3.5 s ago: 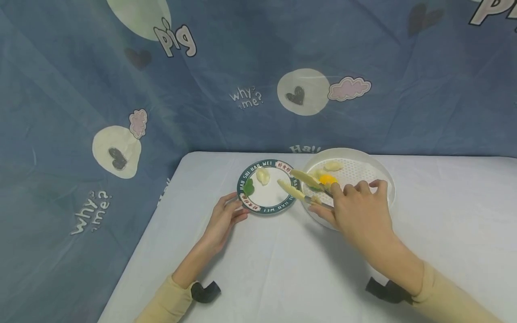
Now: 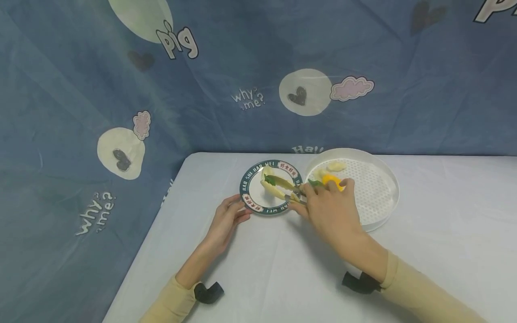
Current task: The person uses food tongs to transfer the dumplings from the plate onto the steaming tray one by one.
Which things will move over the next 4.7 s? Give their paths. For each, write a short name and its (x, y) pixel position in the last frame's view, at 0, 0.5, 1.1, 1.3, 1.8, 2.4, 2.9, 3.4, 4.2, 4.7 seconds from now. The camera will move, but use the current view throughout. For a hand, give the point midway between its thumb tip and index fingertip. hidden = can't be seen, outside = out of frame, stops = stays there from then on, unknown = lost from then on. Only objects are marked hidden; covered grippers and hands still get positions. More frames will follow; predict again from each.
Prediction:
yellow-tipped metal food tongs: (295, 194) (329, 188) (346, 204) (347, 213) (347, 213) (348, 206) (318, 197) (299, 187) (289, 184) (290, 182)
green dumpling: (271, 180) (302, 170) (318, 186) (320, 196) (320, 196) (319, 203) stops
right hand: (293, 201) (325, 196) (345, 212) (346, 221) (345, 220) (349, 214) (318, 205) (296, 194) (283, 187) (283, 186)

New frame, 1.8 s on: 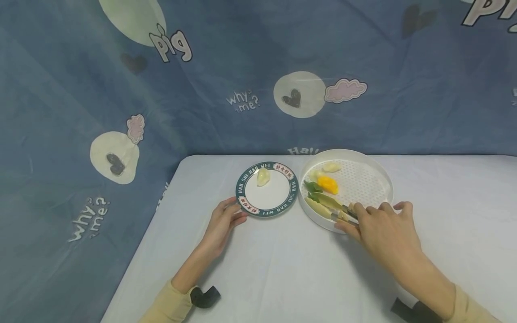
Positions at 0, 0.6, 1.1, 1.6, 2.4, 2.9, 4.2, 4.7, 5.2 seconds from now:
yellow-tipped metal food tongs: (343, 214) (343, 207) (314, 199) (294, 188) (285, 186) (286, 183) (317, 187) (356, 181) (367, 190)
pale white dumpling: (263, 178) (263, 178) (263, 178) (263, 178) (263, 178) (264, 175) (287, 171) (327, 168) (341, 175)
right hand: (341, 221) (344, 215) (313, 206) (292, 196) (279, 189) (278, 187) (312, 192) (354, 189) (368, 198)

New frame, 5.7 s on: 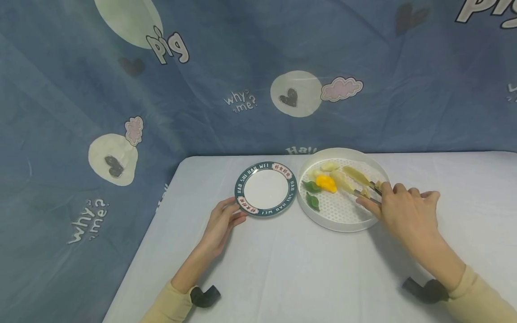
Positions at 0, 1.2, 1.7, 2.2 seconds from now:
yellow-tipped metal food tongs: (366, 189) (317, 206) (291, 202) (284, 209)
right hand: (365, 200) (318, 217) (284, 205) (276, 210)

